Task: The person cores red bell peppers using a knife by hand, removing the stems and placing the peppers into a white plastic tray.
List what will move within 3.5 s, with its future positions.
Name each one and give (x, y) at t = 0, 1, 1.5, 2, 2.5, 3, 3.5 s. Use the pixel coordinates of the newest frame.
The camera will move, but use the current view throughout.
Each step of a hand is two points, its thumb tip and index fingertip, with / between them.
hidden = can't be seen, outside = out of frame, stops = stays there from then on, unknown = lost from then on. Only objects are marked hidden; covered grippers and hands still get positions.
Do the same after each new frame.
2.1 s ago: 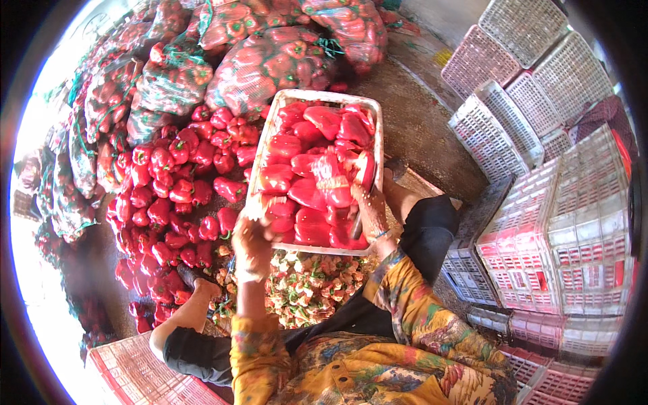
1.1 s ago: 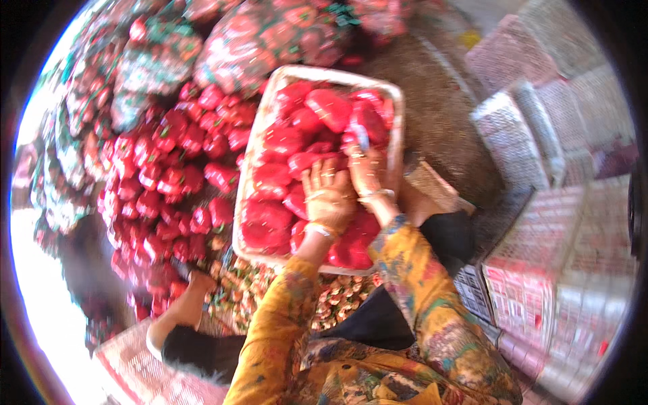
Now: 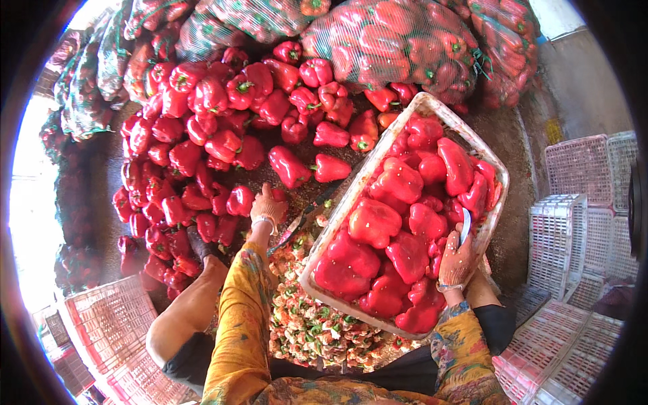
curved knife: (465, 226) (347, 314) (325, 378) (342, 355) (355, 335) (379, 319) (388, 329)
red bell pepper: (274, 196) (293, 352) (282, 371) (255, 368) (334, 355) (350, 344) (354, 340)
left hand: (284, 203)/(268, 189) (281, 385)/(259, 323) (310, 395)/(253, 341) (266, 397)/(221, 332) (340, 381)/(325, 331) (315, 347)/(337, 311) (364, 346)/(347, 313)
right hand: (454, 232)/(459, 225) (313, 341)/(320, 303) (325, 395)/(324, 378) (325, 367)/(322, 358) (330, 367)/(340, 339) (371, 352)/(363, 326) (359, 351)/(367, 312)

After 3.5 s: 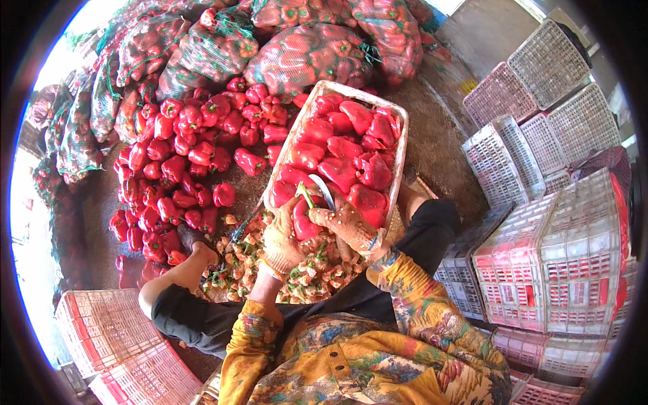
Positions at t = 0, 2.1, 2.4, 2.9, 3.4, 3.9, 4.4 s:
curved knife: (324, 191) (381, 134) (385, 150) (384, 141) (319, 123) (290, 157) (289, 164)
red bell pepper: (308, 218) (365, 155) (363, 165) (345, 154) hidden hidden hidden
left hand: (323, 236)/(296, 196) (371, 165)/(370, 158) (377, 183)/(369, 164) (351, 163)/(343, 150) (254, 215)/(249, 210) (234, 208)/(223, 208) (225, 200)/(214, 198)
right hand: (308, 212)/(307, 186) (378, 134)/(373, 141) (375, 154)/(378, 160) (376, 144)/(376, 150) (312, 136)/(309, 142) (286, 167)/(288, 178) (286, 174)/(288, 181)

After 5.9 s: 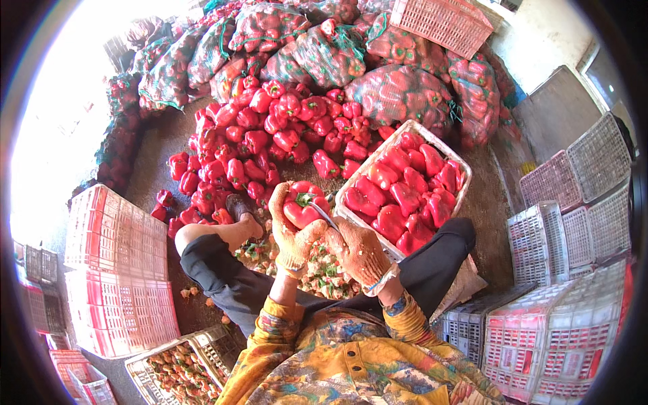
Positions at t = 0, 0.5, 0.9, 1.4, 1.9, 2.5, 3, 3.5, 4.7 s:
curved knife: (323, 215) (336, 214) (354, 223) (361, 225) (362, 221) (363, 217) (358, 218) hidden (428, 197)
red bell pepper: (306, 205) (287, 206) (329, 217) (344, 232) (354, 244) (348, 237) (339, 229) (330, 236) (399, 149)
left hand: (323, 225)/(285, 185) (292, 218)/(269, 184) (346, 233)/(312, 194) (354, 249)/(333, 210) (342, 245)/(350, 226) (357, 250)/(340, 210) (348, 235)/(330, 213) (316, 224)/(337, 220) (401, 166)/(398, 141)
right hand: (326, 234)/(330, 225) (328, 237)/(331, 214) (334, 250)/(341, 207) (348, 256)/(355, 212) (371, 258)/(362, 232) (348, 231)/(346, 230) (342, 239)/(351, 238) (337, 248)/(334, 243) (448, 176)/(440, 173)

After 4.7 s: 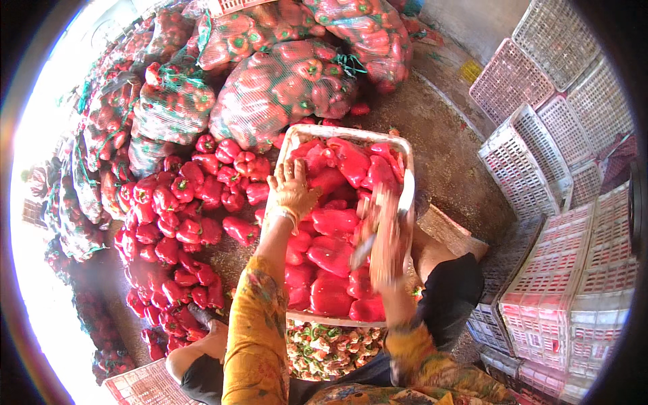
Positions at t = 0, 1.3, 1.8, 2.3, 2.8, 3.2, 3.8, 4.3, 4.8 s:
curved knife: (362, 251) (320, 149) (319, 152) (318, 152) (316, 151) (225, 243) (251, 302) (279, 352) (296, 322)
red bell pepper: (240, 230) (240, 227) (256, 229) (266, 241) (260, 247) (214, 310) (206, 380) (273, 385) (294, 364)
left hand: (319, 191)/(297, 160) (246, 237)/(238, 226) (258, 236)/(251, 226) (273, 254)/(258, 226) (268, 252)/(243, 242) (216, 319)/(197, 296) (226, 394)/(186, 357) (273, 401)/(254, 349) (262, 368)/(275, 336)
right hand: (378, 205)/(366, 197) (311, 157)/(313, 168) (312, 159)/(313, 171) (310, 159)/(313, 170) (306, 160)/(311, 166) (235, 263)/(243, 259) (290, 366)/(291, 359) (285, 382)/(269, 349) (312, 355)/(297, 333)

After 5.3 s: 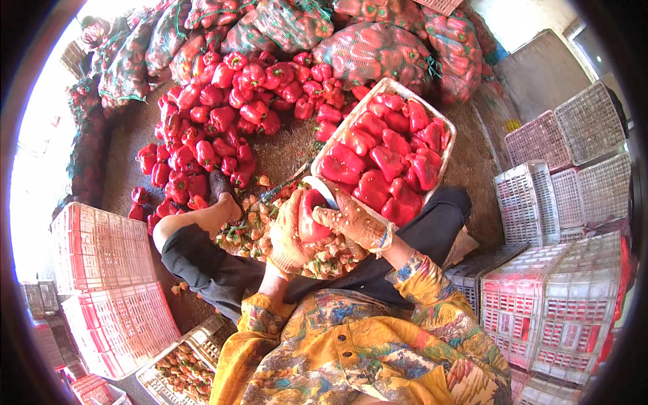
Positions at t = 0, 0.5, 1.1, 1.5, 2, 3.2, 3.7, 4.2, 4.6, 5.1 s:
curved knife: (323, 190) (326, 191) (379, 192) (408, 193) (436, 194) (399, 113) (406, 121) (401, 115) (327, 162) (357, 173)
red bell pepper: (313, 216) (307, 215) (289, 197) (319, 207) (408, 112) hidden hidden hidden hidden hidden
red bell pepper: (253, 111) (253, 111) (253, 111) (253, 111) (253, 111) (253, 111) (254, 116) (270, 123) (307, 164) (329, 191)
pepper core with green stem: hidden hidden hidden hidden hidden hidden hidden (270, 129) (304, 173) (335, 180)
left hand: (332, 238)/(298, 192) (303, 231)/(313, 206) (268, 207)/(275, 193) (289, 204)/(304, 190) (405, 129)/(408, 99) (388, 151)/(388, 142) (260, 113)/(236, 120) (263, 122)/(270, 115) (272, 158)/(304, 152) (346, 228)/(300, 156)
right hand: (313, 214)/(311, 179) (316, 216)/(316, 186) (335, 226)/(342, 204) (356, 209)/(351, 188) (427, 189)/(420, 183) (397, 117)/(401, 121) (400, 125)/(405, 128) (400, 120)/(405, 124) (321, 186)/(324, 151) (340, 208)/(342, 169)

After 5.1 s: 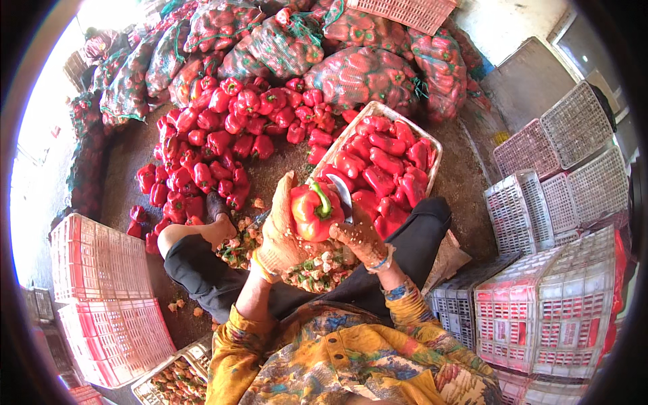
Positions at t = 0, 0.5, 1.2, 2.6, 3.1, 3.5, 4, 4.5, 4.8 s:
curved knife: (342, 193) (327, 196) (295, 221) (313, 201) (319, 203) (313, 209) (306, 217) hidden hidden
red bell pepper: (316, 211) (291, 213) (270, 216) (305, 233) (306, 238) (276, 222) (299, 243) (282, 223) (264, 222)
pepper core with green stem: (322, 200) (292, 199) (264, 204) hidden hidden (267, 216) (304, 226) (294, 235) hidden
left hand: (333, 244)/(289, 179) (310, 233)/(278, 198) (292, 229)/(244, 201) (296, 244)/(292, 217) (283, 241)/(294, 226) (292, 237)/(261, 215) (314, 260)/(291, 224) (264, 236)/(276, 216) (252, 239)/(253, 216)
right hand: (326, 226)/(329, 190) (311, 224)/(314, 210) (295, 239)/(299, 234) (329, 236)/(324, 220) (338, 241)/(335, 238) (292, 232)/(291, 210) (301, 238)/(297, 213) (299, 243)/(298, 211) (315, 256)/(313, 233)

